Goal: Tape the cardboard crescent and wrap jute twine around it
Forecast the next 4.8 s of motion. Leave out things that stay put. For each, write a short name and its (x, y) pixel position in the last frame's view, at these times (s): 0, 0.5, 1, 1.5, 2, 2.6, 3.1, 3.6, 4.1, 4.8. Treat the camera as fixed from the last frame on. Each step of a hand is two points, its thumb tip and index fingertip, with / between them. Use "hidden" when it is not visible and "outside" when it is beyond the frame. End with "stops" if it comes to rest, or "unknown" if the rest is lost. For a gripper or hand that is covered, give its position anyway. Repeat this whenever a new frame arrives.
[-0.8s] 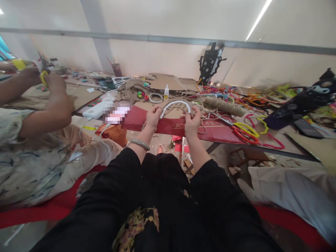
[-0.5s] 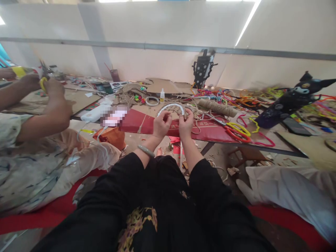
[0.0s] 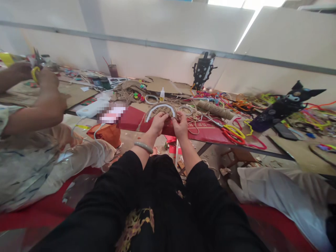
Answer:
jute-wrapped cardboard crescent with white tape: (161, 105) (158, 103) (161, 102) (162, 101) (162, 100) (166, 100) (166, 100) (165, 99) (160, 101) (160, 105)
left hand: (170, 114)/(167, 115) (169, 116)/(168, 115) (172, 120)/(173, 112) (172, 121)/(174, 115) (172, 121)/(175, 116) (172, 125)/(176, 118) (174, 125)/(176, 118) (172, 117)/(172, 117) (169, 115)/(168, 115) (170, 114)/(167, 117)
right hand: (172, 118)/(175, 113) (171, 119)/(171, 119) (172, 118)/(172, 119) (174, 117)/(174, 119) (176, 116)/(177, 116) (176, 116)/(177, 114) (176, 116)/(176, 114) (175, 117)/(176, 115) (172, 117)/(172, 115) (173, 117)/(174, 118)

